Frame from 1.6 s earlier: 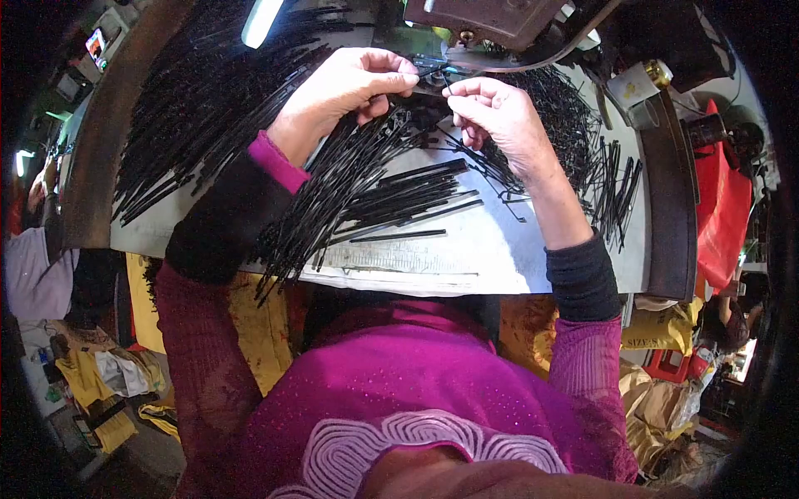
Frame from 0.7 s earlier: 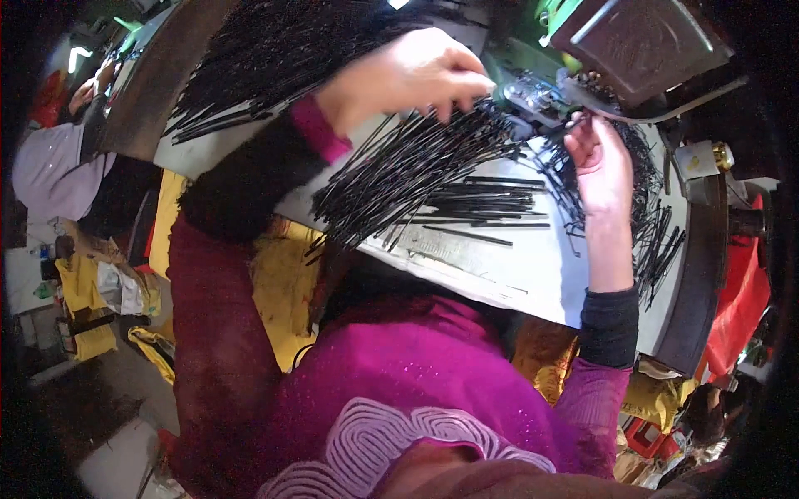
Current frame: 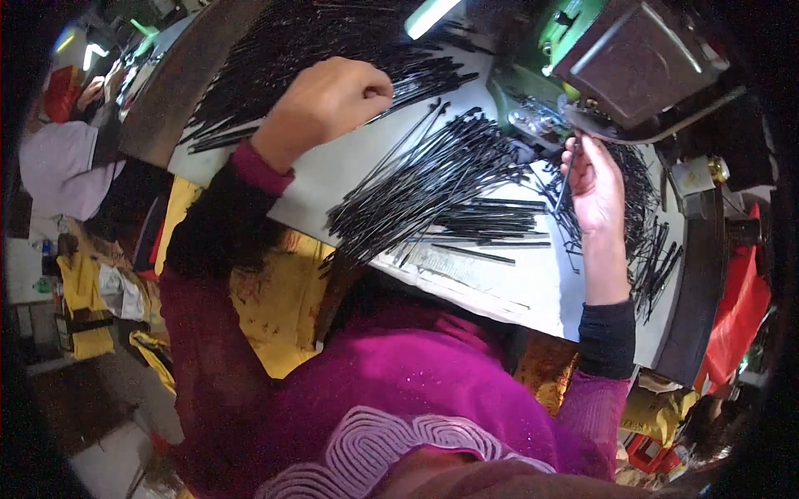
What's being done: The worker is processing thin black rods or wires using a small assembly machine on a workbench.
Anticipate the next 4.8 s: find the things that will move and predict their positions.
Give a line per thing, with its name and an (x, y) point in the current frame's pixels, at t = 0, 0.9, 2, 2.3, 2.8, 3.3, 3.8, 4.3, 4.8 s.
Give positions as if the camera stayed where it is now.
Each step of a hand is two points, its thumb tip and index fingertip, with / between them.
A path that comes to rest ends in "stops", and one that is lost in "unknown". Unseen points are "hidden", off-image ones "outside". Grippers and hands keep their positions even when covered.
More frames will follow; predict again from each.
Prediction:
short black hinged rod linkage: (566, 181) (531, 164) (506, 196) (512, 168) (538, 190) (542, 190) (548, 198) (559, 190) (559, 150)
long thin black rod: hidden hidden (452, 130) (465, 135) (488, 146) (489, 146) (488, 143) (496, 160) (514, 139)
left hand: (385, 97)/(381, 95) (442, 62)/(439, 55) (500, 101)/(503, 93) (517, 103)/(516, 94) (541, 115)/(540, 108) (545, 116)/(546, 108) (548, 117)/(534, 124) (544, 151)/(524, 155) (542, 145)/(527, 155)
right hand: (590, 140)/(579, 133) (565, 129)/(553, 134) (510, 163)/(499, 161) (516, 154)/(506, 149) (542, 160)/(530, 146) (548, 161)/(535, 149) (548, 162)/(532, 151) (546, 163)/(536, 160) (580, 146)/(565, 140)

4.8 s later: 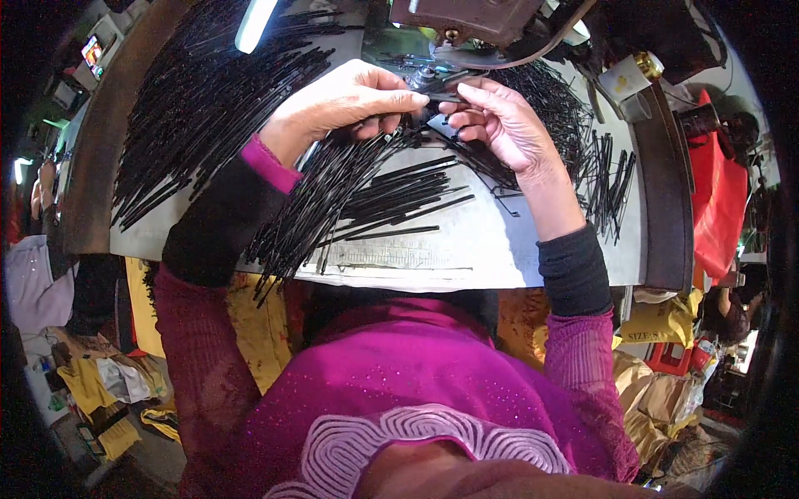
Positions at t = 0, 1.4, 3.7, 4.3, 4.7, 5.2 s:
short black hinged rod linkage: (446, 99) (444, 70) (445, 170) (439, 156) (433, 159) (443, 163)
long thin black rod: (393, 106) (407, 67) (447, 173) (441, 160) (436, 163) (455, 162)
left hand: (421, 101)/(413, 117) (412, 66)/(414, 81) (407, 85)/(417, 75) (418, 71)/(424, 60) (418, 70)/(416, 72) (426, 75)/(422, 85)
right hand: (469, 86)/(453, 86) (482, 72)/(470, 66) (439, 154)/(426, 128) (435, 133)/(427, 111) (432, 129)/(425, 116) (441, 113)/(434, 107)

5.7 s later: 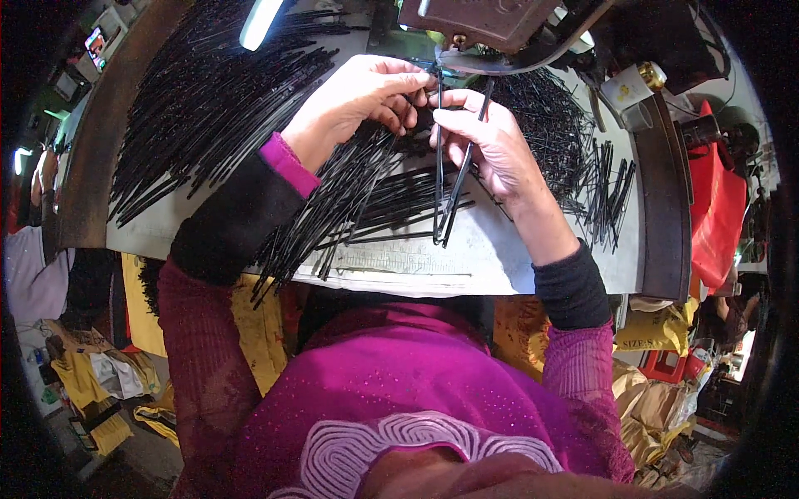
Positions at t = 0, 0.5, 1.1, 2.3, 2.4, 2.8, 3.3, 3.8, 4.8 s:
short black hinged rod linkage: hidden hidden hidden (475, 162) (471, 163) (469, 164) (465, 155) (455, 146) (453, 110)
left hand: (430, 75)/(430, 91) (433, 76)/(426, 98) (435, 79)/(425, 101) (425, 167)/(420, 157) (428, 165)/(423, 151) (421, 154)/(415, 151) (423, 143)/(424, 133) (427, 122)/(426, 116) (423, 91)/(417, 100)
right hand: (443, 113)/(435, 105) (439, 109)/(433, 104) (442, 100)/(431, 107) (489, 166)/(486, 150) (484, 161)/(483, 152) (509, 141)/(514, 133) (538, 179)/(540, 176) (458, 148)/(451, 144) (461, 115)/(456, 112)

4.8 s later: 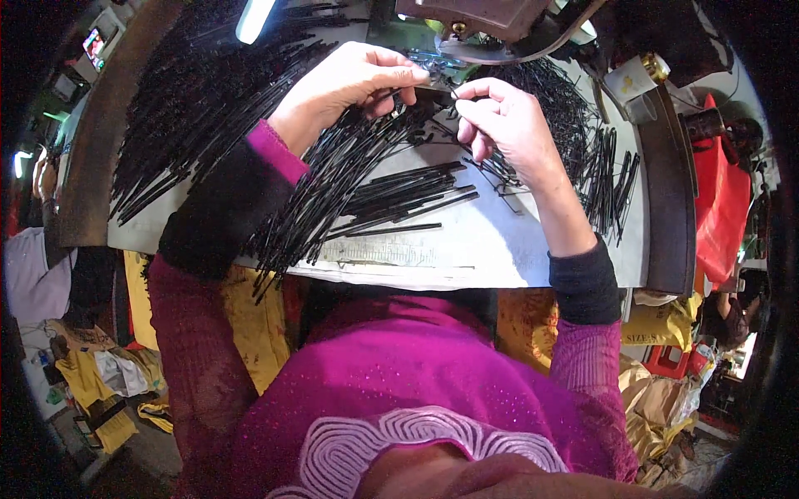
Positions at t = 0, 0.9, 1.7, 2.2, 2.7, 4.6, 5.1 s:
short black hinged rod linkage: (454, 100) (452, 90) (453, 93) (473, 94) (486, 135) (449, 143) (454, 144)
left hand: (424, 81)/(418, 90) (419, 65)/(421, 73) (422, 65)/(425, 75) (455, 89)/(450, 101) (319, 84)/(309, 76) (402, 86)/(397, 70) (411, 84)/(404, 97)
right hand: (463, 104)/(458, 102) (458, 95)/(453, 91) (462, 97)/(454, 91) (508, 76)/(496, 67) (498, 74)/(480, 73) (438, 105)/(423, 99) (439, 101)/(422, 99)

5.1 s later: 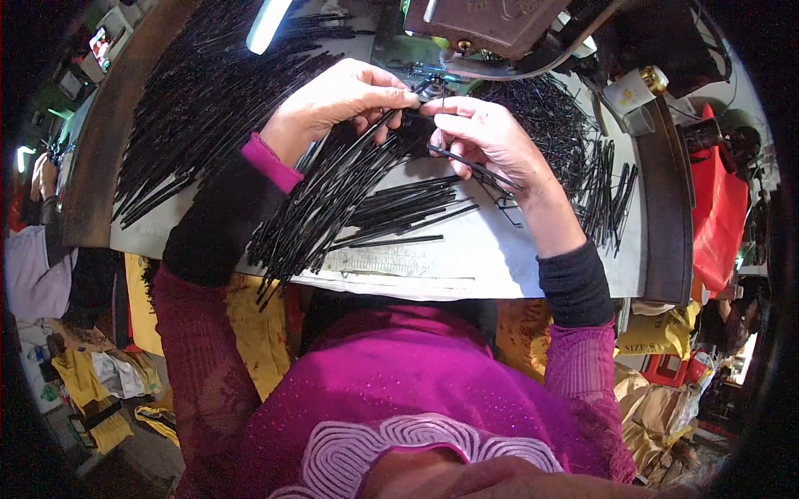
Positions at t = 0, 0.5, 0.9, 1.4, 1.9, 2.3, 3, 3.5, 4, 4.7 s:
short black hinged rod linkage: (457, 158) (462, 153) (449, 119) (453, 79) (459, 81) (459, 79) (455, 79) (446, 121) (466, 158) (461, 177)
long thin black rod: (372, 132) (378, 146) (383, 133) (412, 77) (423, 73) (427, 73) (422, 73) (431, 113) (468, 162) (463, 180)
left hand: (416, 98)/(409, 111) (421, 127)/(409, 133) (423, 130)/(408, 139) (412, 74)/(403, 94) (424, 68)/(420, 84) (423, 69)/(420, 84) (421, 72)/(415, 88) (438, 109)/(428, 124) (397, 112)/(389, 102) (400, 113)/(387, 112)
right hand: (442, 116)/(426, 113) (441, 128)/(433, 131) (467, 103)/(450, 103) (495, 85)/(480, 81) (503, 83)/(489, 78) (503, 82)/(490, 79) (495, 85)/(481, 82) (449, 126)/(448, 113) (457, 154)/(445, 143) (452, 162)/(437, 145)

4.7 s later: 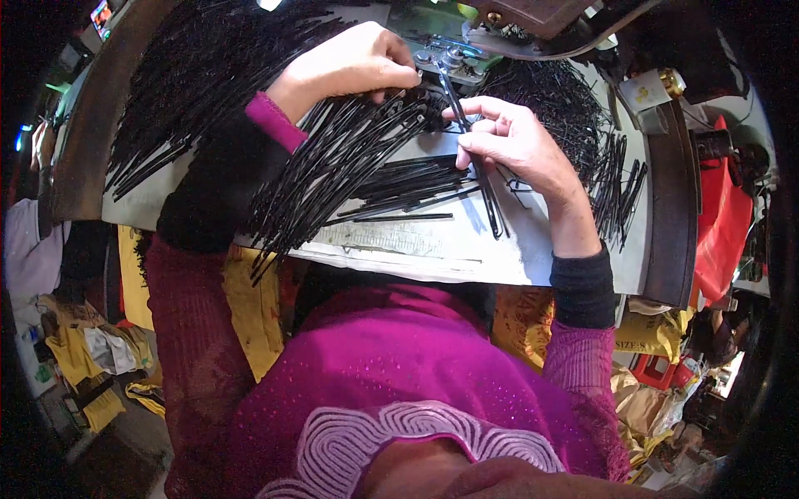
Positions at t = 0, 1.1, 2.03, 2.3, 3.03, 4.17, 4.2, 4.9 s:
short black hinged rod linkage: (473, 155) (465, 149) (463, 141) (467, 143) (464, 144) (456, 136) (458, 136) (527, 149)
long thin black rod: (476, 158) (469, 155) (465, 145) (472, 148) (487, 152) (483, 145) (486, 142) (539, 154)
left hand: (413, 85)/(398, 83) (435, 56)/(440, 52) (450, 48)/(444, 52) (455, 50)/(440, 63) (457, 54)/(454, 66) (451, 53)/(444, 71) (451, 52)/(443, 70) (460, 91)/(443, 102)
right hand: (465, 139)/(450, 120) (461, 137)/(447, 112) (461, 119)/(451, 100) (464, 111)/(457, 105) (467, 94)/(461, 89) (462, 90)/(454, 86) (462, 89)/(454, 85) (513, 116)/(494, 112)

